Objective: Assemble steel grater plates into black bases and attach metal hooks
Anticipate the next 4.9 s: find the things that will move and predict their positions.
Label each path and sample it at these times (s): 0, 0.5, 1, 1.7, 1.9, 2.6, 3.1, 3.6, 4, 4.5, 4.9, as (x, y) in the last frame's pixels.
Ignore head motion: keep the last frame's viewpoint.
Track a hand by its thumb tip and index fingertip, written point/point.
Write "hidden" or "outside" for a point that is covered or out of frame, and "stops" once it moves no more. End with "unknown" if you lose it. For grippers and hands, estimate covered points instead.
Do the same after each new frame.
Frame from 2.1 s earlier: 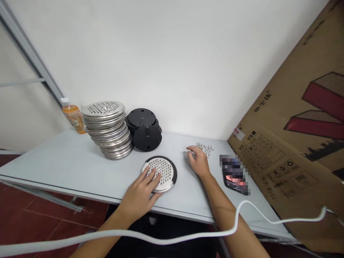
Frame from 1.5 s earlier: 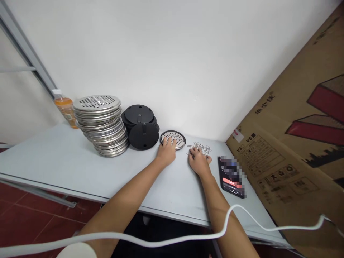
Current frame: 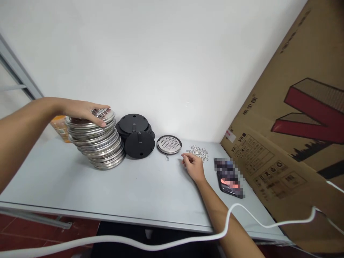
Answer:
perforated steel lid: (94, 114) (134, 108) (170, 177) (132, 179) (128, 180) (125, 178) stops
shallow round steel tray: hidden (138, 114) (171, 186) (168, 181) (161, 180) stops
thin perforated steel disc: hidden hidden hidden (169, 177) (172, 175) (194, 175) (193, 175) (193, 176) (194, 177) (170, 176) (164, 177)
left hand: (105, 123)/(103, 111) (137, 127)/(139, 94) (175, 191)/(179, 159) (140, 198)/(145, 171) (153, 194)/(156, 172) (119, 183)/(122, 174) (102, 177)/(104, 177) stops
right hand: (184, 155)/(181, 157) (183, 155)/(181, 156) (183, 162)/(179, 163) (171, 179)/(174, 166) (174, 175)/(177, 163) (201, 177)/(202, 167) (201, 184)/(201, 176) (200, 185)/(202, 181) (203, 185)/(208, 180) (179, 182)/(185, 174) (174, 182)/(174, 175)

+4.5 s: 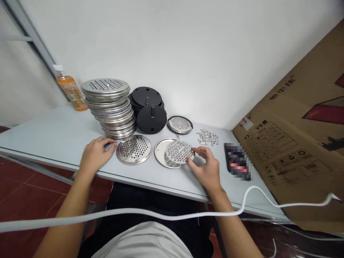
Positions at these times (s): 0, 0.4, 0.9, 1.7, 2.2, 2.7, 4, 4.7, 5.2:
thin perforated steel disc: (180, 152) (173, 153) (171, 152) (170, 153) (170, 156) (170, 158) stops
left hand: (115, 144)/(115, 144) (115, 144)/(115, 144) (115, 145)/(115, 144) (167, 167)/(171, 158) (166, 169)/(170, 161) (167, 173)/(170, 165) (141, 159)/(140, 144) (143, 161)/(131, 132) (143, 164)/(134, 135)
right hand: (189, 157)/(196, 151) (183, 157)/(183, 152) (187, 154)/(181, 152) (184, 156)/(180, 154) (181, 160)/(181, 149) (177, 168)/(176, 156) (184, 156)/(186, 144) stops

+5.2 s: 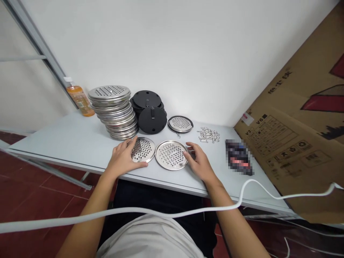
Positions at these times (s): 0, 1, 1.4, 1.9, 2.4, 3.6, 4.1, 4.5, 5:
perforated steel lid: (139, 150) (155, 151) (177, 151) (177, 153) (177, 152) (175, 155) stops
left hand: (146, 163)/(136, 136) (156, 170)/(150, 134) (173, 171)/(176, 136) (169, 175)/(173, 137) (169, 169)/(167, 134) (167, 173)/(167, 136) (167, 174)/(168, 138) unknown
right hand: (185, 152)/(186, 144) (187, 150)/(185, 144) (176, 171)/(184, 140) (177, 173)/(185, 140) (179, 169)/(186, 140) (176, 173)/(182, 140) stops

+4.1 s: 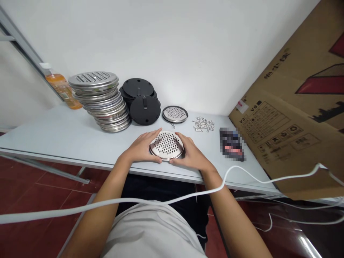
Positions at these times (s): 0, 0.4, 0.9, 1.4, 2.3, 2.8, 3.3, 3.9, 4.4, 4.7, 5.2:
round black plastic base: (145, 110) (145, 110) (145, 110) (145, 110) (145, 110) (145, 109) (138, 108) (170, 127) (193, 125) (195, 121) (198, 119)
right hand: (171, 163)/(175, 132) (171, 163)/(177, 131) (170, 163)/(175, 131) (170, 163)/(175, 132) (170, 162)/(178, 129) (172, 151)/(179, 128) (173, 148)/(179, 128) (190, 138)/(187, 130) (205, 131)/(202, 131) (206, 133)/(206, 128) (205, 135)/(208, 128)

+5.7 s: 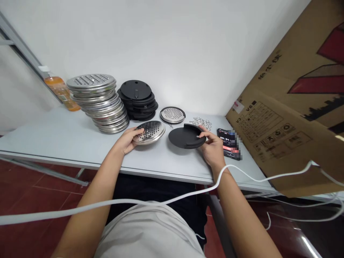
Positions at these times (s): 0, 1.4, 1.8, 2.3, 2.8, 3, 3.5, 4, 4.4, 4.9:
perforated steel lid: (149, 133) (152, 137) (155, 136) (157, 136) (159, 137) (160, 137) (159, 137) (152, 140) (160, 140) (161, 141)
round black plastic base: (188, 137) (167, 141) (167, 140) (168, 140) (167, 141) (168, 142) (168, 141) (173, 143) stops
left hand: (146, 131)/(145, 130) (150, 134)/(147, 125) (152, 133)/(146, 125) (153, 133)/(148, 126) (154, 135)/(149, 126) (154, 135)/(150, 126) (154, 136)/(149, 126) (148, 135)/(146, 125) (157, 131)/(153, 129) (159, 133)/(156, 128)
right hand: (196, 141)/(199, 138) (178, 146)/(179, 140) (178, 146)/(180, 140) (178, 146)/(179, 139) (178, 147)/(177, 136) (177, 148)/(175, 134) (175, 150)/(174, 133) (183, 138)/(182, 132) (183, 137)/(181, 130) (182, 138)/(180, 129)

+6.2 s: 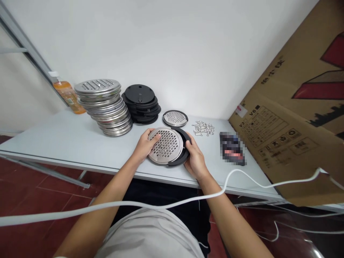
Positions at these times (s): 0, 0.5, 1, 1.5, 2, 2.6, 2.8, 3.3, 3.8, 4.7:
perforated steel lid: (164, 145) (155, 145) (156, 147) (160, 150) (160, 151) (158, 146) (160, 146) (149, 137) (160, 141) (156, 163)
shallow round steel tray: hidden hidden hidden hidden hidden hidden hidden (150, 141) (161, 145) (158, 158)
round black plastic base: (176, 146) (177, 148) (176, 147) (176, 149) (175, 150) (176, 148) (174, 148) (188, 144) (183, 133) (175, 151)
left hand: (162, 134)/(159, 132) (153, 133)/(149, 131) (154, 136)/(151, 133) (160, 139)/(157, 132) (159, 138)/(154, 136) (155, 135)/(150, 133) (157, 134)/(151, 133) (149, 133)/(152, 136) (157, 139)/(158, 137) (158, 129)/(162, 131)
right hand: (187, 140)/(185, 132) (186, 144)/(185, 133) (184, 144)/(183, 133) (184, 145)/(183, 131) (183, 146)/(182, 132) (183, 146)/(183, 131) (180, 145)/(182, 130) (199, 138)/(197, 134) (195, 142)/(195, 132) (189, 145)/(187, 133)

